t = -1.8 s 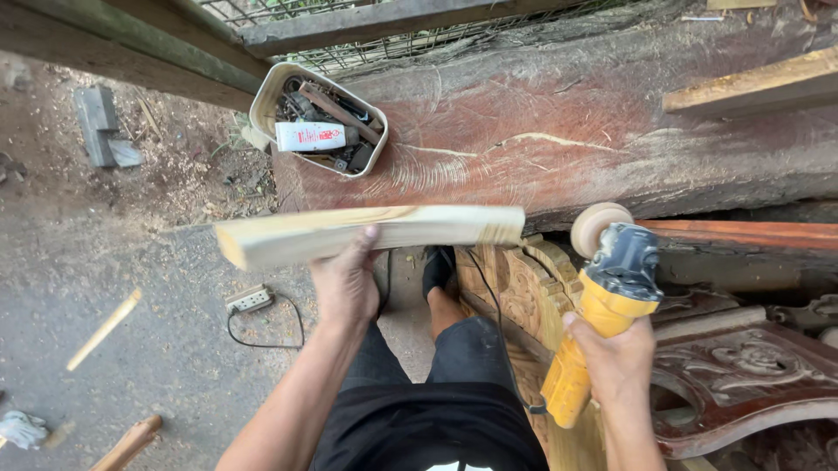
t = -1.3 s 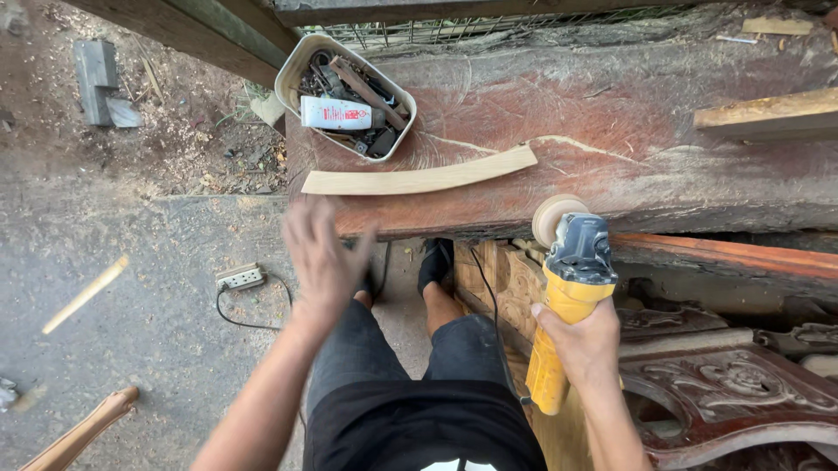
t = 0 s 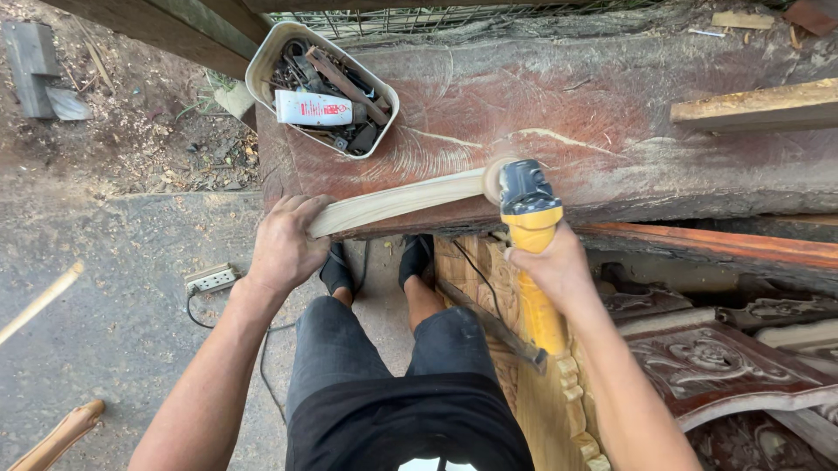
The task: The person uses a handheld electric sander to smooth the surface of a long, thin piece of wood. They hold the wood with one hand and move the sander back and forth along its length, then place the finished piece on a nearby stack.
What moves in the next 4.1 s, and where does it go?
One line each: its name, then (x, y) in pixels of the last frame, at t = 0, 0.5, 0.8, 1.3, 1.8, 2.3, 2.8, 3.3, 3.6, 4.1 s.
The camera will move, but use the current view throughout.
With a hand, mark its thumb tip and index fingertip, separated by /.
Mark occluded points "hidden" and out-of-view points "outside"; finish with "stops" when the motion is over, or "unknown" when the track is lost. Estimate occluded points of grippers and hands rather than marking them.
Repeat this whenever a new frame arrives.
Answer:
yellow electric sander: (533, 245) (506, 264) (546, 263) (530, 245) (516, 253) (527, 259) (567, 342) outside outside outside
curved pale wood strip: (412, 198) (414, 199) (414, 197) (412, 196) (408, 193) (413, 193) (398, 230) (566, 350) outside outside
left hand: (318, 236)/(332, 201) (319, 232)/(329, 198) (316, 232)/(330, 196) (316, 232)/(330, 197) (314, 229)/(328, 194) (318, 225)/(329, 195) (312, 274)/(324, 282) (402, 352)/(405, 332) outside/(649, 460) (783, 317)/(790, 292)
right hand: (508, 251)/(526, 224) (482, 271)/(498, 243) (519, 267)/(541, 243) (503, 251)/(517, 222) (494, 261)/(510, 234) (505, 267)/(521, 242) (544, 338)/(555, 320) outside outside outside

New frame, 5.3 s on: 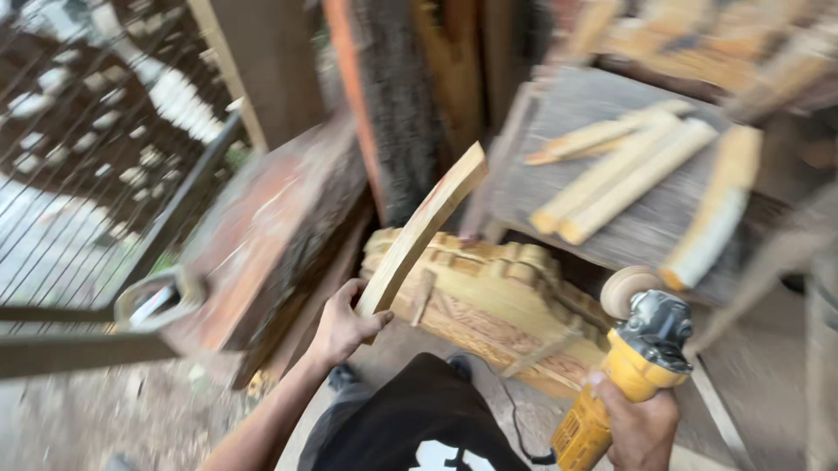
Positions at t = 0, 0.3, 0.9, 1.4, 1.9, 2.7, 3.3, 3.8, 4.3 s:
yellow electric sander: (628, 375) (490, 403) (326, 379) (299, 403) (295, 407) (290, 409) (320, 358) (341, 329) (312, 356)
curved pale wood strip with reddish streak: (416, 229) (280, 339) (269, 329) (265, 336) (258, 344) (258, 342) (260, 342) (266, 338) (271, 334)
left hand: (385, 313)/(377, 291) (293, 404)/(284, 386) (278, 391)/(254, 375) (275, 407)/(251, 396) stops
right hand: (597, 376)/(613, 358) (470, 419)/(476, 390) (312, 392)/(318, 370) (289, 422)/(292, 390) (291, 426)/(291, 396) (285, 430)/(284, 401) (312, 376)/(314, 352) (332, 346)/(335, 328) (307, 374)/(305, 350)

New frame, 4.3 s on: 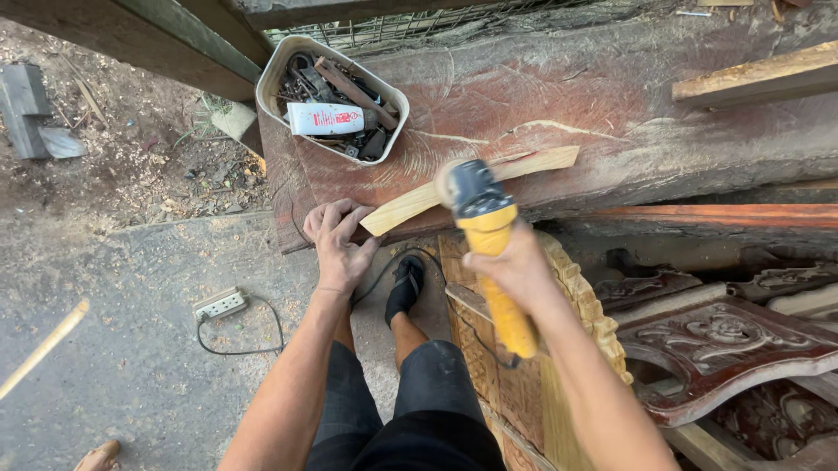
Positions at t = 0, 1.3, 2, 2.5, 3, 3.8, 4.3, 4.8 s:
yellow electric sander: (490, 249) (531, 242) (576, 274) (504, 304) (432, 282) (451, 274) (446, 268) (444, 282)
curved pale wood strip with reddish streak: (469, 179) (469, 179) (461, 180) (450, 176) (463, 174) stops
left hand: (375, 237)/(371, 211) (376, 235)/(375, 212) (378, 234)/(363, 202) (370, 245)/(353, 211) (364, 225)/(366, 194) (361, 227)/(366, 196) (361, 227)/(366, 195) (368, 230)/(369, 198)
right hand: (469, 260)/(481, 230) (509, 252)/(520, 229) (550, 276)/(567, 252) (478, 311)/(494, 286) (411, 298)/(421, 263) (424, 284)/(436, 254) (422, 280)/(432, 253) (421, 296)/(429, 272)

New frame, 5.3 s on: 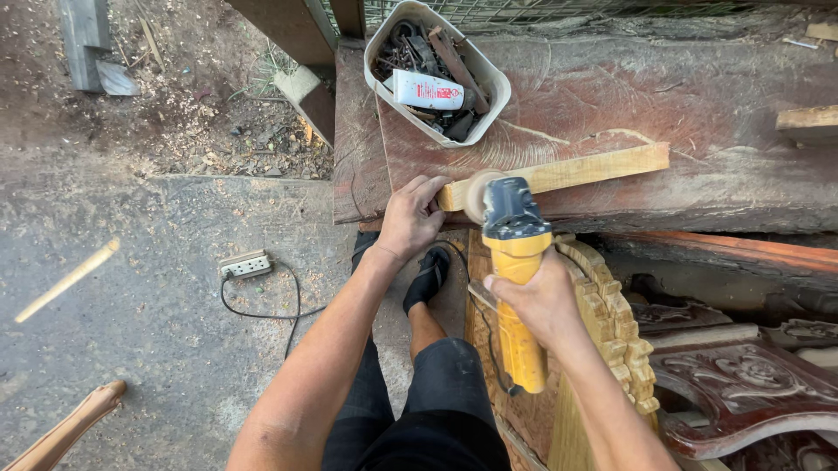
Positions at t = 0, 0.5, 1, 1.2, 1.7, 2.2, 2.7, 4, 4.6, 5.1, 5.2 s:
yellow electric sander: (517, 272) (582, 256) (514, 274) (551, 270) (523, 274) (581, 276) (537, 263) (546, 276) (518, 281) (543, 270) (566, 269)
curved pale wood strip with reddish streak: (555, 174) (556, 174) (554, 176) (553, 174) (549, 188) (548, 189) (551, 189) (507, 194) stops
left hand: (438, 211)/(450, 181) (437, 212)/(446, 179) (442, 212)/(446, 177) (444, 210)/(444, 176) (434, 215)/(445, 184) (444, 214)/(446, 177) (441, 214)/(445, 177) (430, 198)/(398, 199) stops
right hand: (486, 278)/(503, 252) (554, 258)/(578, 233) (490, 288)/(508, 256) (523, 279)/(543, 252) (498, 285)/(516, 255) (551, 279)/(574, 259) (512, 270)/(524, 243) (519, 282)/(532, 260) (500, 289)/(515, 265) (520, 278)/(534, 257) (535, 270)/(550, 248)

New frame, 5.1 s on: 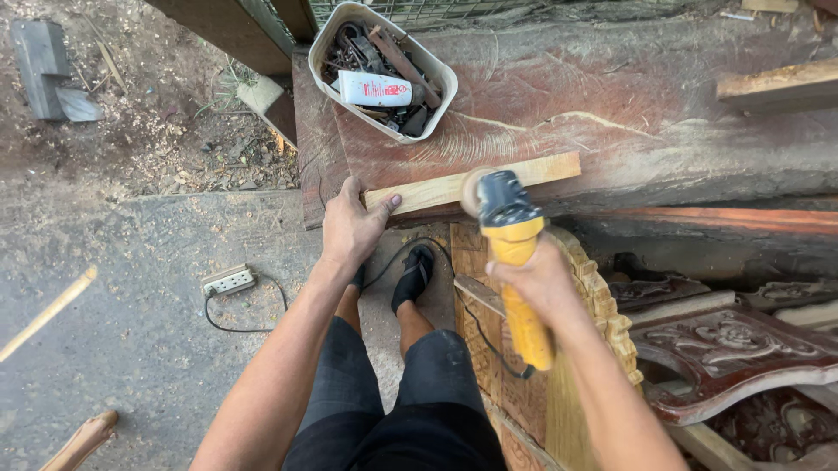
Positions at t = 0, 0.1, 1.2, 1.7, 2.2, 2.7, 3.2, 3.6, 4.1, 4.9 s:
yellow electric sander: (515, 258) (536, 255) (495, 254) (568, 250) (497, 267) (517, 262) (561, 250) (578, 250) (591, 250) (585, 254)
left hand: (397, 197)/(368, 198) (397, 197)/(368, 197) (374, 180)/(364, 194) (379, 178)/(365, 195) (403, 181)/(368, 196) (402, 179)/(366, 194) (404, 181)/(366, 194) stops
right hand: (493, 267)/(505, 246) (507, 258)/(520, 235) (470, 264)/(484, 236) (544, 251)/(568, 229) (480, 277)/(493, 250) (498, 272)/(508, 250) (532, 251)/(547, 231) (548, 249)/(563, 227) (563, 247)/(580, 228) (557, 255)/(576, 234)

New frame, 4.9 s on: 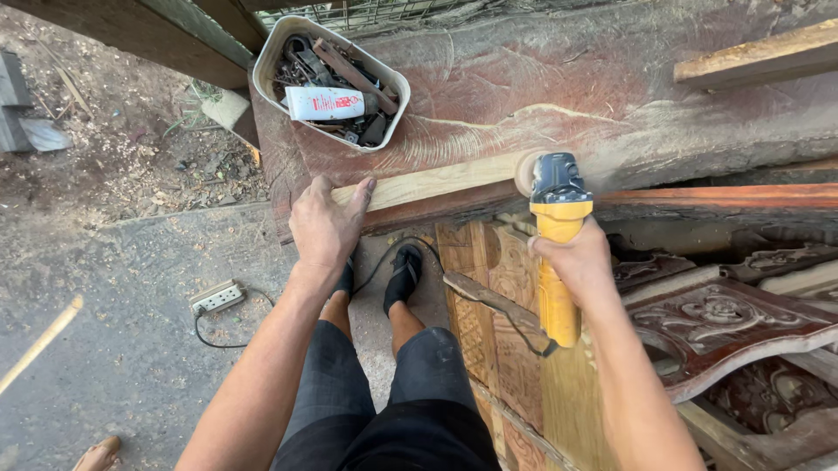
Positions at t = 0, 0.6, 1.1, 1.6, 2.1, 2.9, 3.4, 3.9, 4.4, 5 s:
yellow electric sander: (559, 238) (520, 238) (541, 236) (449, 255) (549, 231) (573, 226) (576, 265) (486, 275) (542, 242) (478, 254)
curved pale wood strip with reddish streak: (440, 181) (440, 175) (438, 177) (436, 175) (437, 176) (440, 176) (449, 199) (467, 178) stops
left hand: (372, 183)/(335, 196) (370, 180)/(336, 193) (367, 180)/(334, 194) (341, 174)/(332, 194) (343, 177)/(333, 192) (344, 171)/(333, 185) (364, 188)/(335, 197) (371, 219)/(358, 185) (365, 220)/(359, 195) (364, 220)/(359, 193)
right hand: (531, 242)/(550, 218) (495, 247)/(505, 223) (514, 240)/(528, 217) (427, 268)/(439, 235) (522, 232)/(538, 211) (545, 227)/(562, 209) (545, 259)/(565, 241) (459, 284)/(479, 252) (517, 246)/(530, 225) (456, 269)/(469, 240)

